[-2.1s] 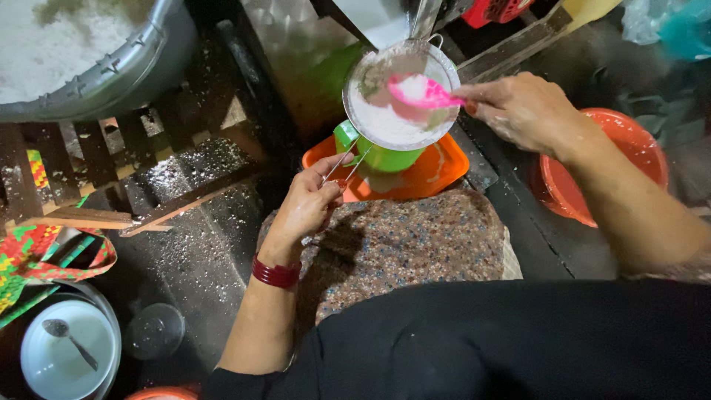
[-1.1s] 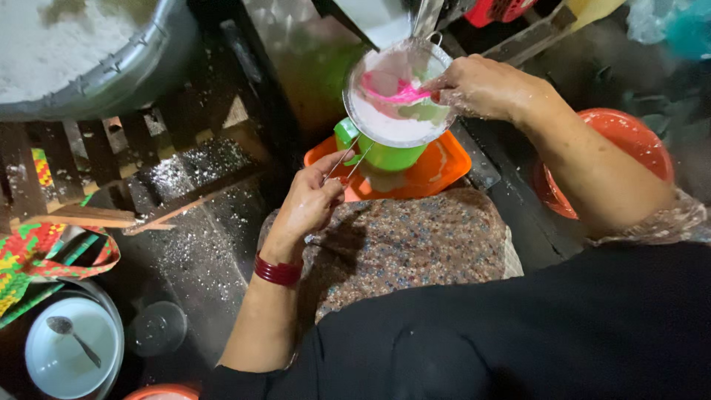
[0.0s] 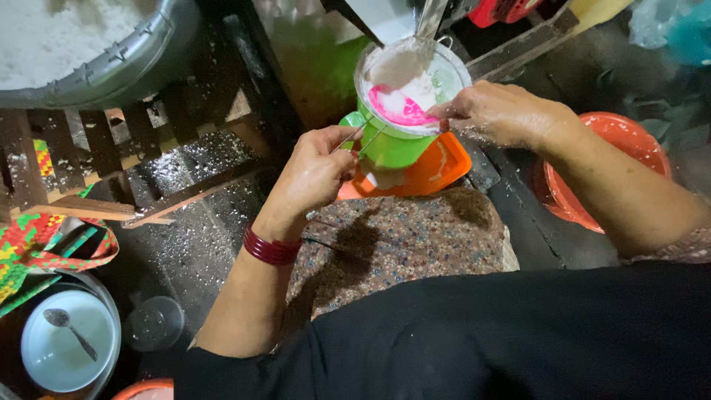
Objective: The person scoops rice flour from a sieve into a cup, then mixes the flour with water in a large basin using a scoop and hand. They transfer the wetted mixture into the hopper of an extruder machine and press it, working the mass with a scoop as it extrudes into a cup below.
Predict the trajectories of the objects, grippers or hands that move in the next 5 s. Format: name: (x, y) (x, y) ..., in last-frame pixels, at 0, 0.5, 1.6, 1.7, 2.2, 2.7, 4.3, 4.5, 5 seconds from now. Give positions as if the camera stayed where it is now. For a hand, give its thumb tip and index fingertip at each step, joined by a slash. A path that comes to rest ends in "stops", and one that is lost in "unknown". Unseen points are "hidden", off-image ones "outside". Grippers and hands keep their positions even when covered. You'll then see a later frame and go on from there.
pink plastic scoop: (407, 109) (406, 109) (419, 105) (418, 105) (415, 109) (421, 99) (435, 106) (440, 102) (482, 87)
left hand: (353, 159)/(367, 140) (352, 157)/(366, 137) (341, 179)/(357, 151) (341, 179)/(356, 151) (328, 173)/(348, 145) (334, 174)/(351, 149) (391, 180)/(399, 142) (399, 174)/(403, 136) (366, 188)/(370, 151)
right hand: (448, 126)/(435, 115) (445, 127)/(434, 121) (467, 128)/(455, 125) (464, 129)/(456, 127) (466, 125)/(444, 107) (461, 119)/(443, 100) (476, 178)/(465, 132) (479, 151)/(468, 115) (523, 113)/(507, 87)

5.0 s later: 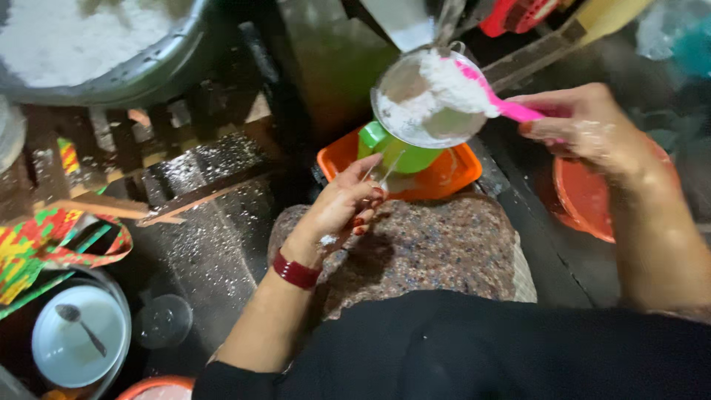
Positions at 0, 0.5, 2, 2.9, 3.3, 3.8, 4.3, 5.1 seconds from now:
pink plastic scoop: (491, 96) hidden (425, 98) (426, 130) (387, 25) (179, 18) (440, 30) (502, 136)
grey basin of white flour: (94, 39) (94, 39) (94, 39) (94, 39) (94, 39) (94, 39) (94, 39) (145, 53)
left hand: (375, 192)/(380, 156) (382, 189)/(387, 154) (347, 183)/(363, 151) (369, 183)/(382, 150) (375, 176)/(373, 154) (311, 169)/(300, 146) (166, 92)/(64, 44) (113, 114)/(99, 108)
right hand: (532, 121)/(516, 96) (245, 24)/outside (483, 108)/(457, 84) (475, 154)/(450, 138) (437, 59)/(412, 49) (253, 56)/outside (442, 72)/(439, 22) (463, 162)/(451, 155)

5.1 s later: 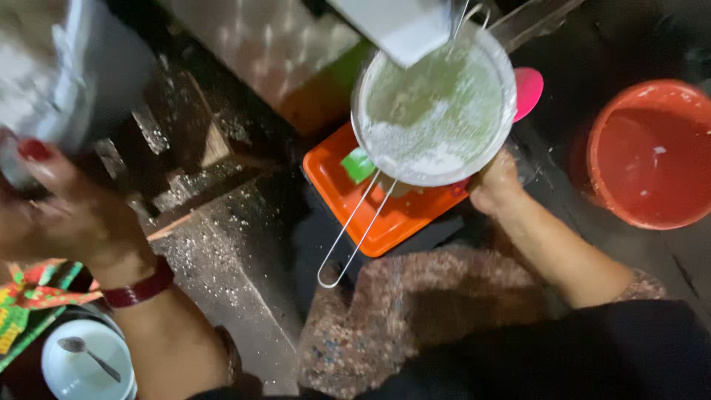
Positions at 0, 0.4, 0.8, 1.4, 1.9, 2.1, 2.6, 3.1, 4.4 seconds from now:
pink plastic scoop: (522, 98) (485, 130) (462, 162) outside outside outside outside (458, 138) (389, 131)
grey basin of white flour: (44, 72) outside outside outside stops
empty grey basin: hidden hidden hidden outside outside outside outside (286, 317) outside
left hand: (34, 154)/(17, 141) (73, 186)/(68, 179) (120, 181)/(122, 183) unknown
right hand: (475, 132)/(461, 123) (455, 147)/(433, 138) (439, 191)/(439, 188) (649, 344)/(640, 339) outside outside outside (480, 197)/(466, 218) (353, 161)/(352, 154)

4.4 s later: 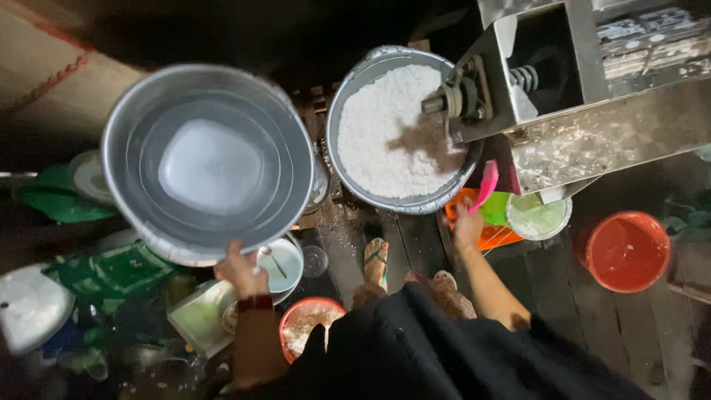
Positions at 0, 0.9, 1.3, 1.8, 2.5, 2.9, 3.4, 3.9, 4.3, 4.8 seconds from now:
pink plastic scoop: (485, 188) (458, 274) (482, 317) (509, 365) (573, 361) outside outside outside outside outside
grey basin of white flour: (402, 131) (411, 203) (421, 274) (446, 304) (537, 312) outside outside outside outside outside
empty grey basin: (208, 162) (364, 75) (377, 123) (394, 133) (394, 133) hidden hidden hidden hidden hidden
left hand: (240, 244)/(231, 254) (297, 126)/(284, 118) (306, 161)/(302, 158) (309, 136)/(263, 122) (422, 266)/(419, 270) (533, 291)/(535, 300) (626, 262)/(624, 262) (644, 292)/(633, 293) (672, 305)/(660, 309) (674, 365)/(664, 371)
right hand: (458, 197)/(455, 191) (441, 255)/(441, 255) (447, 339)/(443, 338) (457, 373)/(442, 376) (481, 342)/(473, 344) (666, 372)/(644, 358) outside outside outside outside

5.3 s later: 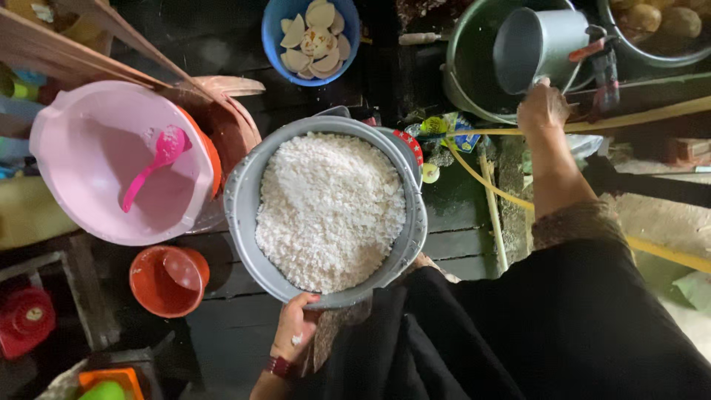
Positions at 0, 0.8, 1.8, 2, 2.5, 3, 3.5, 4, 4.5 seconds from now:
grey basin of white flour: (327, 211) (325, 198) (348, 173) (347, 169) (341, 164) (337, 163) (341, 164) (329, 170) (329, 181)
grey water dipper with handle: (539, 50) (519, 53) (395, 121) (365, 127) (336, 187) (383, 154) (346, 110) (472, 35) (541, 37)
left hand: (310, 304)/(315, 298) (315, 278)/(317, 269) (348, 251)/(341, 243) (350, 246)/(350, 243) (346, 241)/(342, 239) (341, 243)/(342, 244) (343, 248)/(342, 246) (326, 257)/(333, 257) (334, 267)/(334, 262)
right hand: (532, 99)/(539, 89) (511, 99)/(510, 104) (450, 140)/(456, 140) (422, 136)/(423, 127) (386, 181)/(386, 164) (440, 157)/(443, 150) (409, 140)/(420, 135) (482, 101)/(493, 86) (541, 75)/(552, 79)

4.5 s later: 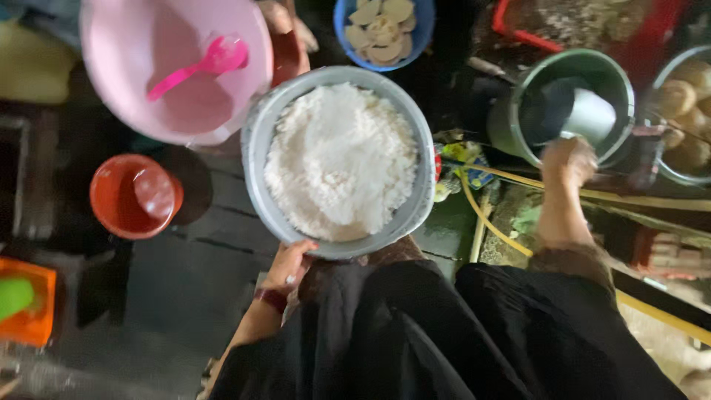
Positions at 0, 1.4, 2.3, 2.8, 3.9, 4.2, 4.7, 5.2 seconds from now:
pink plastic scoop: (207, 62) (207, 62) (178, 106) (132, 162) outside outside hidden hidden
grey basin of white flour: (339, 162) (334, 196) (279, 197) (236, 222) outside outside outside outside
grey water dipper with handle: (570, 113) (590, 97) hidden hidden hidden hidden hidden hidden
left hand: (312, 244)/(313, 240) (321, 268)/(319, 260) (302, 251)/(301, 243) (275, 275)/(273, 265) outside outside outside outside
right hand: (556, 146)/(563, 152) (437, 69)/(432, 60) (265, 109)/(242, 78) (194, 146)/(181, 126) outside outside (26, 194)/(35, 188) (3, 199)/(13, 194)

